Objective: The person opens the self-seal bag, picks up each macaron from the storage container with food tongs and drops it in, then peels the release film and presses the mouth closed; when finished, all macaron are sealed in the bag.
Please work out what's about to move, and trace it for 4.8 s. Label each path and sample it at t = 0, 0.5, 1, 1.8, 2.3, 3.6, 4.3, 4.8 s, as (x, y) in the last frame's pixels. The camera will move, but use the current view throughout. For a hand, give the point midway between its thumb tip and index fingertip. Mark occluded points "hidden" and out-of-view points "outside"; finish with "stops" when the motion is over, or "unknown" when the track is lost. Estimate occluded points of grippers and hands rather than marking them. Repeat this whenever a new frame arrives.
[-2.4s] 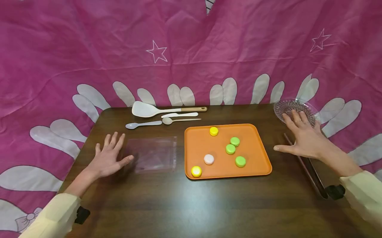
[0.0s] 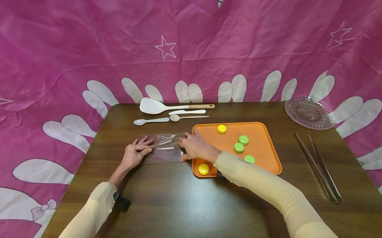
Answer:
metal food tongs: (319, 167) (319, 167) (319, 167) (319, 166) (319, 166) (290, 155) (282, 151) (283, 150)
right hand: (177, 153) (180, 151) (242, 148) (317, 162) (316, 158) (284, 154) (275, 151) (276, 151)

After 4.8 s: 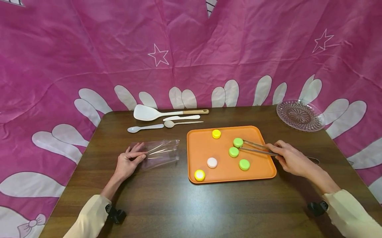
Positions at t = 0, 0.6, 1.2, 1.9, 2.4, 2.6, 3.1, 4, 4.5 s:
metal food tongs: (276, 152) (268, 148) (230, 145) (207, 144) (198, 146) (191, 147) (184, 148) (177, 148) (184, 147)
green macaron: (238, 142) (229, 140) (195, 143) (171, 149) (164, 151) (158, 153) (150, 151) (146, 149) (146, 149)
right hand: (270, 153) (261, 148) (225, 145) (201, 146) (193, 147) (185, 149) (178, 149) (171, 149) (177, 149)

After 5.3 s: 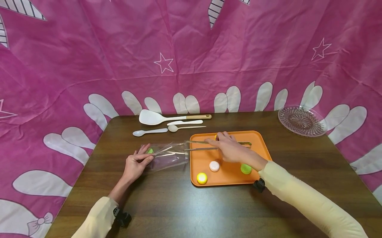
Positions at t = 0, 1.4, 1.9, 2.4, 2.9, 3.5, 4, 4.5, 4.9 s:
metal food tongs: (218, 145) (255, 143) (252, 142) (251, 142) (251, 142) (245, 142) (230, 145) (213, 146) (199, 148)
yellow macaron: (217, 138) (217, 138) (217, 138) (219, 139) (218, 139) (211, 140) (196, 145) (180, 150) (166, 153)
right hand: (212, 147) (248, 144) (244, 143) (243, 143) (243, 143) (237, 143) (223, 145) (207, 147) (192, 149)

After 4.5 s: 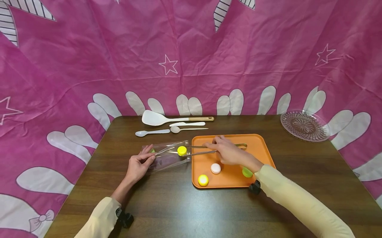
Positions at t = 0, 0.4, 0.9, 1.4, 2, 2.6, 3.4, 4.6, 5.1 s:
metal food tongs: (215, 148) (202, 149) (189, 152) (184, 153) (180, 154) (194, 151) (221, 148) (267, 152) (280, 157)
yellow macaron: (182, 151) (169, 154) (158, 159) (154, 161) (148, 159) stops
right hand: (209, 149) (194, 150) (183, 154) (178, 155) (175, 157) (188, 154) (214, 148) (259, 152) (272, 157)

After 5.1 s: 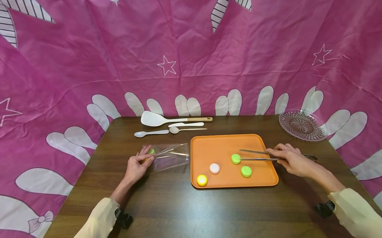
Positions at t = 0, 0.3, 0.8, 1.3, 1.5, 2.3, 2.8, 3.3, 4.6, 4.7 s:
metal food tongs: (278, 156) (280, 158) (276, 158) (272, 159) (271, 158) (268, 157) (267, 157) (261, 154) (213, 149) (210, 150)
green macaron: (236, 159) (236, 159) (236, 159) (235, 158) (235, 158) (232, 157) (232, 157) (225, 154) (180, 154) (178, 155)
right hand: (271, 156) (272, 158) (269, 159) (266, 159) (265, 159) (262, 158) (260, 158) (254, 155) (208, 150) (204, 151)

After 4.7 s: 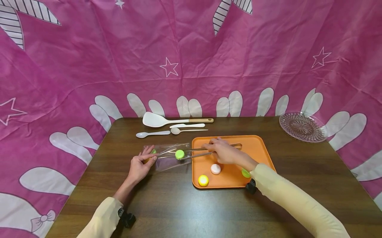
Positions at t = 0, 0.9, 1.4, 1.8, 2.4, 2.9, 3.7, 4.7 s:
metal food tongs: (211, 150) (191, 153) (188, 154) (189, 154) (198, 152) (223, 149) (250, 155) (251, 161)
green macaron: (180, 155) (161, 156) (159, 157) stops
right hand: (206, 151) (186, 154) (183, 155) (183, 155) (192, 153) (216, 149) (243, 157) (243, 164)

